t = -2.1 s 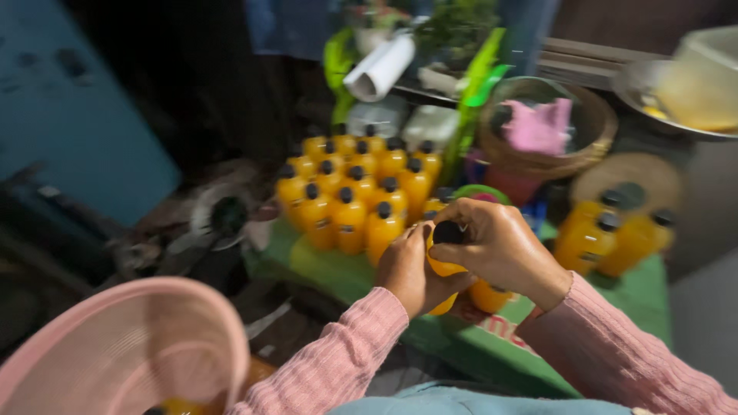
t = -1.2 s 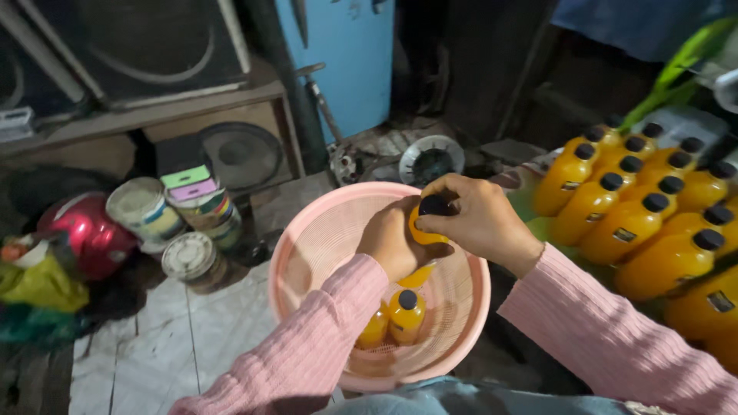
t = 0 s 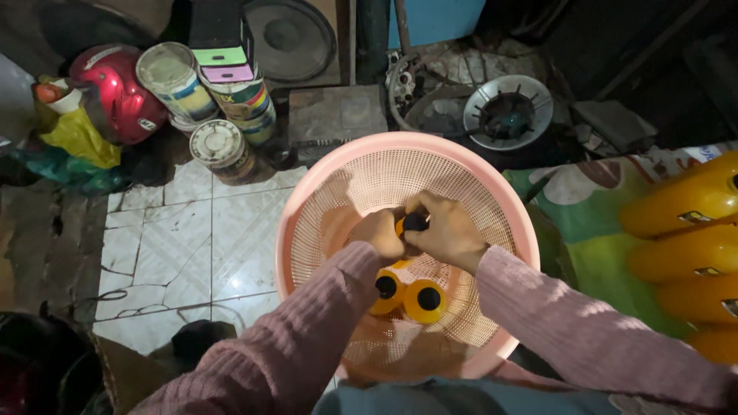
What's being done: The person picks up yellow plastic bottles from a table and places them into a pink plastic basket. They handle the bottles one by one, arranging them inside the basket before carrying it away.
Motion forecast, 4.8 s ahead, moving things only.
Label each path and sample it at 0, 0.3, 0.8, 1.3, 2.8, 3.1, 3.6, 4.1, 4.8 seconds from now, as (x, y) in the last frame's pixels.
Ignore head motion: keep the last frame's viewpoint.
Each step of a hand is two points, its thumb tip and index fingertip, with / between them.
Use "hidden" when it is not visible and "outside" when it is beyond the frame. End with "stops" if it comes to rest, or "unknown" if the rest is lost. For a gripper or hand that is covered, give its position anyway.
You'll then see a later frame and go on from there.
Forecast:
yellow juice bottle with black cap: (407, 233) (407, 235) (405, 245) (404, 242) (416, 282) stops
left hand: (420, 251)/(413, 223) (417, 261)/(412, 233) (412, 273)/(409, 237) (411, 265)/(411, 238) outside outside outside outside outside
right hand: (408, 235)/(412, 212) (408, 241)/(410, 219) (406, 253)/(409, 235) (404, 250)/(408, 229) outside outside outside outside outside

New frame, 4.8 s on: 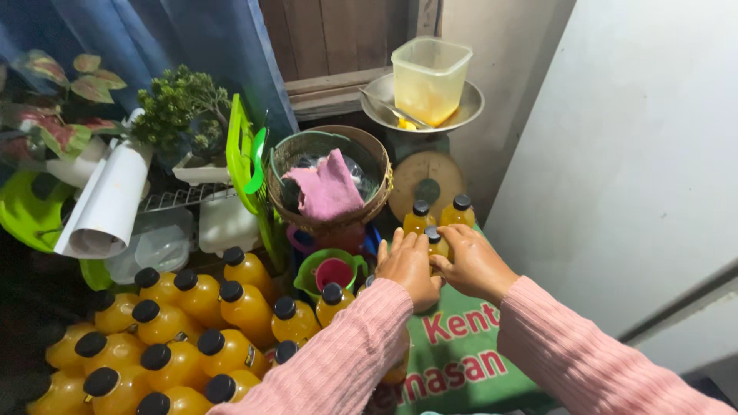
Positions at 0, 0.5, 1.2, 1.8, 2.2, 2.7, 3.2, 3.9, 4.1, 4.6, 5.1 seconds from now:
yellow juice bottle with black cap: (435, 248) (435, 248) (439, 279) (430, 256) (389, 277) (312, 304) outside hidden hidden hidden hidden
left hand: (438, 278)/(422, 239) (428, 266)/(409, 228) (440, 281)/(420, 241) (459, 272)/(422, 228) (421, 279)/(380, 244) (358, 307)/(295, 274) outside unknown
right hand: (432, 255)/(439, 226) (415, 250)/(412, 220) (434, 267)/(436, 246) (421, 244)/(417, 220) (378, 272)/(364, 242) (294, 312)/(281, 277) outside unknown

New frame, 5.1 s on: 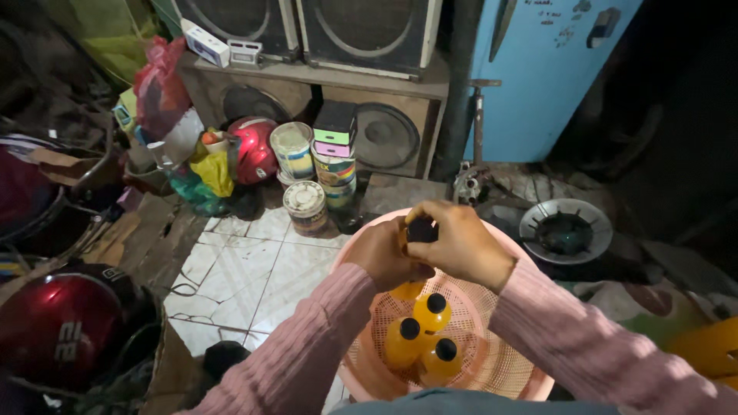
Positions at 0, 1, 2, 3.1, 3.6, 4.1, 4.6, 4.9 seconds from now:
yellow juice bottle with black cap: (413, 254) (377, 282) (373, 276) (397, 331) hidden hidden hidden hidden
left hand: (429, 274)/(423, 238) (392, 307)/(389, 280) (390, 279)/(389, 258) outside outside unknown
right hand: (412, 246)/(411, 222) (380, 291)/(384, 274) (384, 272)/(389, 254) outside outside unknown

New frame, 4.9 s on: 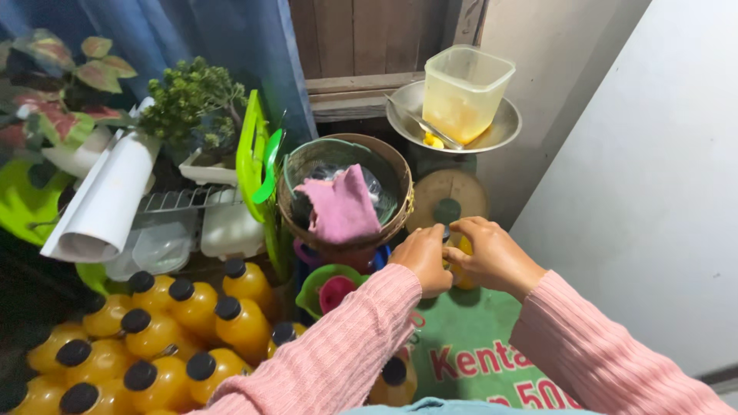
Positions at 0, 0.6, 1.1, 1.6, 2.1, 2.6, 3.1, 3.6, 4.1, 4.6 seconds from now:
yellow juice bottle with black cap: (446, 242) (438, 264) (440, 276) (455, 261) (440, 267) (429, 263) (424, 267) (391, 276) outside outside
left hand: (447, 273)/(441, 238) (449, 286)/(429, 250) (448, 292)/(433, 262) (487, 271)/(465, 226) (473, 279)/(446, 237) (461, 276)/(432, 229) (459, 281)/(421, 234) (432, 323)/(371, 261) outside outside
right hand: (444, 251)/(452, 224) (436, 256)/(431, 235) (436, 263)/(440, 244) (459, 239)/(460, 218) (438, 245)/(441, 224) (424, 246)/(426, 223) (419, 258)/(414, 231) (377, 303)/(371, 261) outside outside

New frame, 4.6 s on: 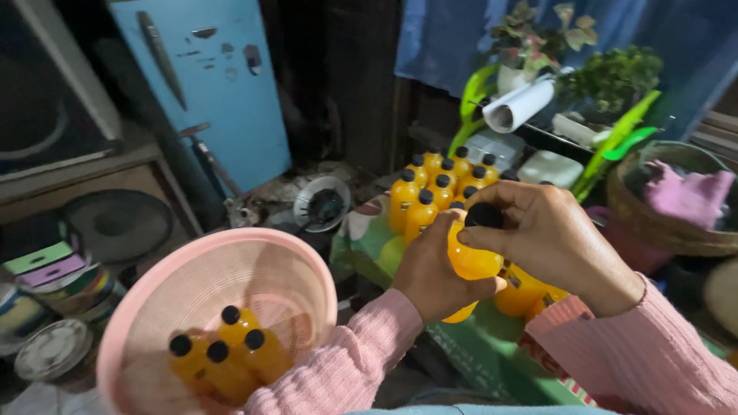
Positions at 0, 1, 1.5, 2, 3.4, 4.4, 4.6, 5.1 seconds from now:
yellow juice bottle with black cap: (473, 256) (295, 245) (261, 238) (261, 280) (266, 314) hidden hidden (247, 309)
left hand: (499, 282)/(459, 210) (330, 263)/(282, 215) (256, 259)/(230, 233) (242, 335)/(232, 322) (246, 366)/(238, 348) (227, 248)/(226, 252) (250, 255)/(254, 236) (405, 261)/(403, 221)
right hand: (470, 234)/(476, 210) (270, 233)/(274, 209) (248, 223)/(246, 206) (254, 272)/(247, 258) (264, 313)/(261, 299) (254, 221)/(252, 218) (279, 236)/(278, 224) (419, 255)/(434, 225)

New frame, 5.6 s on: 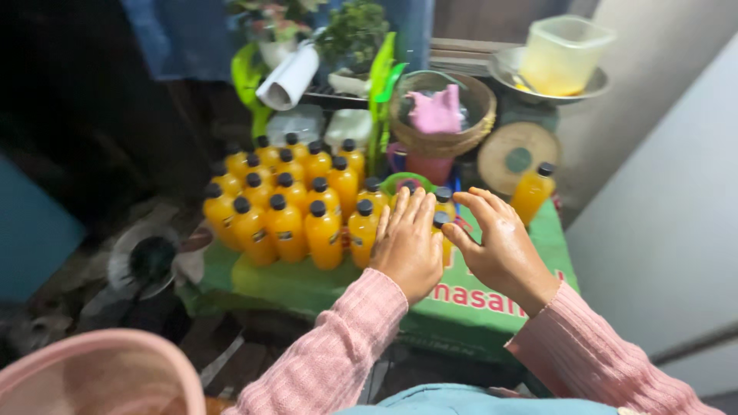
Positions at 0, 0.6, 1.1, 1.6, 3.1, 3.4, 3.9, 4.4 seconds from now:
yellow juice bottle with black cap: (530, 195) (530, 195) (530, 195) (530, 195) (530, 195) (533, 201) (536, 197) (548, 134)
left hand: (439, 237)/(429, 195) (497, 230)/(502, 192) (479, 215)/(488, 184) (480, 191)/(491, 164) (529, 195)/(532, 179) (526, 201)/(529, 185) (540, 202)/(537, 172) (565, 154)/(549, 108)
right hand: (446, 228)/(458, 196) (512, 222)/(532, 197) (489, 205)/(507, 185) (487, 180)/(502, 159) (533, 183)/(541, 167) (530, 190)/(538, 178) (539, 178)/(544, 170) (549, 115)/(555, 107)

